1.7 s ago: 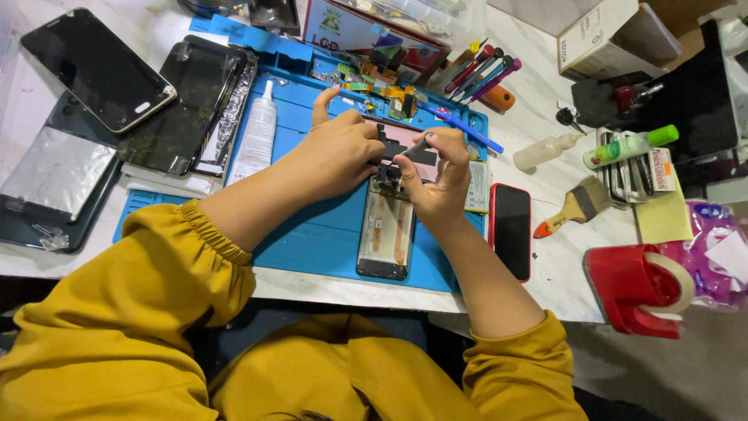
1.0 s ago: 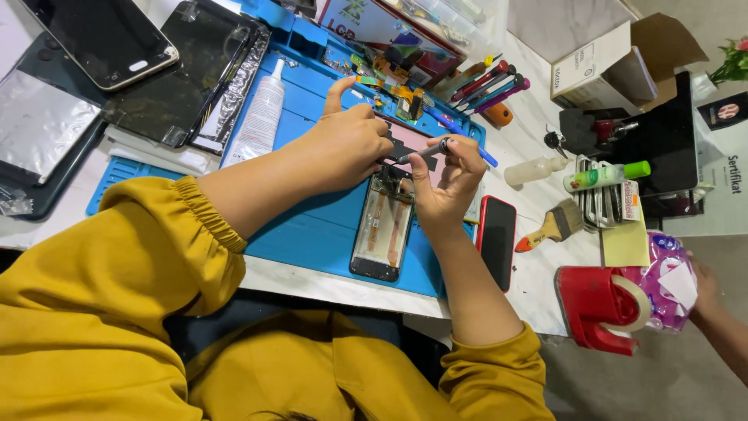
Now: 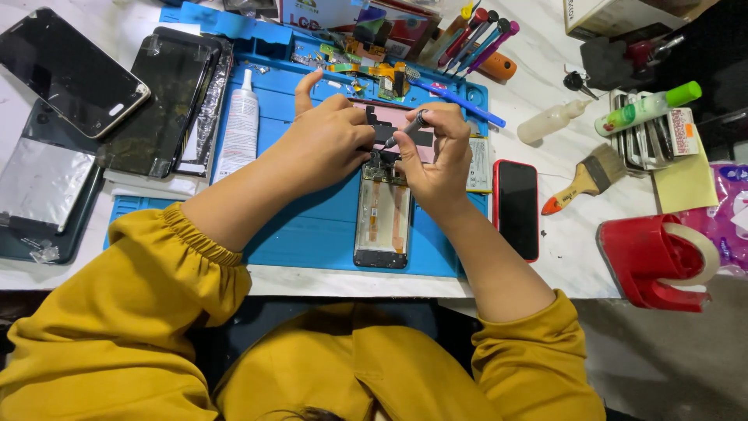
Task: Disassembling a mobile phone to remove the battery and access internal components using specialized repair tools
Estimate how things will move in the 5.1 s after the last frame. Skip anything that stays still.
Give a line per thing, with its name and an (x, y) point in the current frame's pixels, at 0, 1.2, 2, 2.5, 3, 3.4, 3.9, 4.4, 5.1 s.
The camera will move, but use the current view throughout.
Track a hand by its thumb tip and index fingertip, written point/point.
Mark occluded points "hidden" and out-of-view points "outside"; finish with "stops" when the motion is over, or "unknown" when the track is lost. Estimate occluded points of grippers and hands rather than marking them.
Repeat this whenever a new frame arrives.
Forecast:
left hand: (368, 153)/(358, 148) (368, 155)/(357, 149) (367, 154)/(357, 149) (367, 154)/(365, 147) (368, 154)/(364, 148) (372, 155)/(367, 147) stops
right hand: (400, 134)/(425, 118) (401, 135)/(423, 115) (406, 135)/(424, 115) (399, 135)/(422, 112) (397, 137)/(421, 115) (398, 137)/(416, 119) (398, 139)/(419, 121) (399, 147)/(428, 130) (407, 140)/(441, 124)

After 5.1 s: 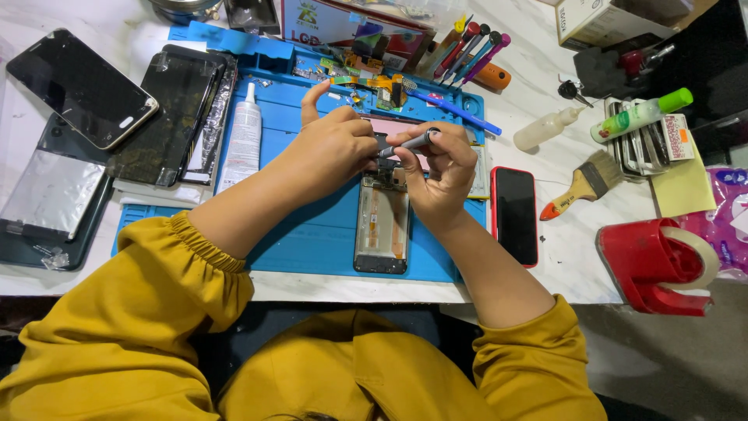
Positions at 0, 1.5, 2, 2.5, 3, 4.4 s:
gray precision screwdriver: (408, 144) (421, 126) (417, 127) (408, 131) (407, 133) (402, 139)
left hand: (379, 161)/(371, 154) (367, 142)/(360, 147) (351, 139)/(353, 137) (356, 148)/(352, 141) (360, 153)/(358, 142) (365, 152)/(363, 153)
right hand: (404, 149)/(435, 133) (405, 137)/(452, 110) (401, 133)/(440, 111) (393, 138)/(431, 112) (390, 143)/(425, 116) (395, 145)/(422, 122)

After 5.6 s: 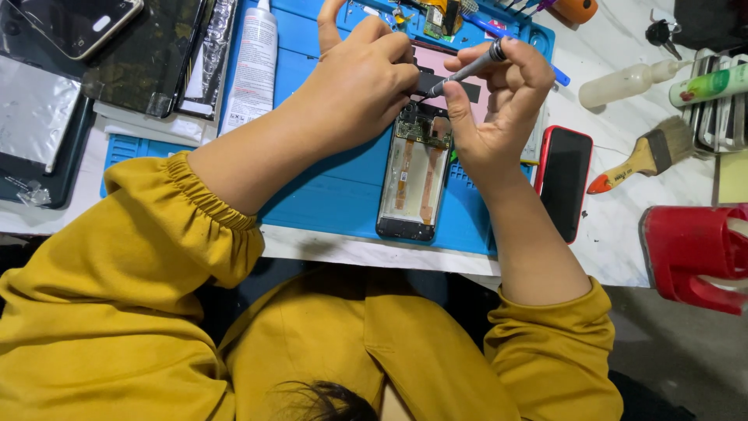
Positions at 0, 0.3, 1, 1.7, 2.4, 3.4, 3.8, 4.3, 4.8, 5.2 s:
gray precision screwdriver: (467, 70) (467, 68) (472, 66) (469, 72) (455, 74) (460, 71) (464, 69) (470, 73) (493, 76) (492, 75)
left hand: (408, 89)/(404, 90) (408, 88)/(402, 90) (410, 84)/(404, 90) (401, 77)/(400, 82) (399, 77)/(400, 86) (401, 81)/(400, 90) (403, 80)/(401, 89) (411, 102)/(413, 93) (410, 92)/(407, 92) (412, 88)/(408, 94)
right hand: (456, 81)/(505, 50) (456, 82)/(502, 46) (458, 76)/(509, 42) (446, 81)/(505, 49) (444, 91)/(487, 57) (449, 83)/(495, 49) (453, 79)/(503, 46) (455, 81)/(512, 55) (484, 62)/(529, 40) (483, 61)/(526, 40)

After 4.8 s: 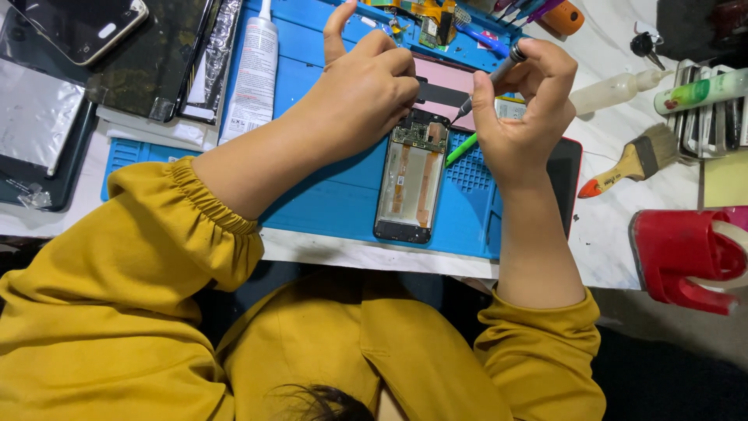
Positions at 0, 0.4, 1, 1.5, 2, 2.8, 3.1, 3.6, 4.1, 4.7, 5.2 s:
gray precision screwdriver: (487, 84) (486, 84) (486, 84) (486, 89) (486, 91) (498, 95) (498, 101) (489, 85) (490, 91) (499, 96) (493, 91)
right hand: (478, 71)/(521, 51) (477, 70)/(518, 51) (476, 71)/(519, 52) (460, 78)/(523, 60) (467, 86)/(519, 63) (470, 90)/(542, 56) (473, 95)/(536, 57) (474, 81)/(528, 54) (485, 87)/(530, 55) (486, 90)/(542, 58) (486, 79)/(530, 63)

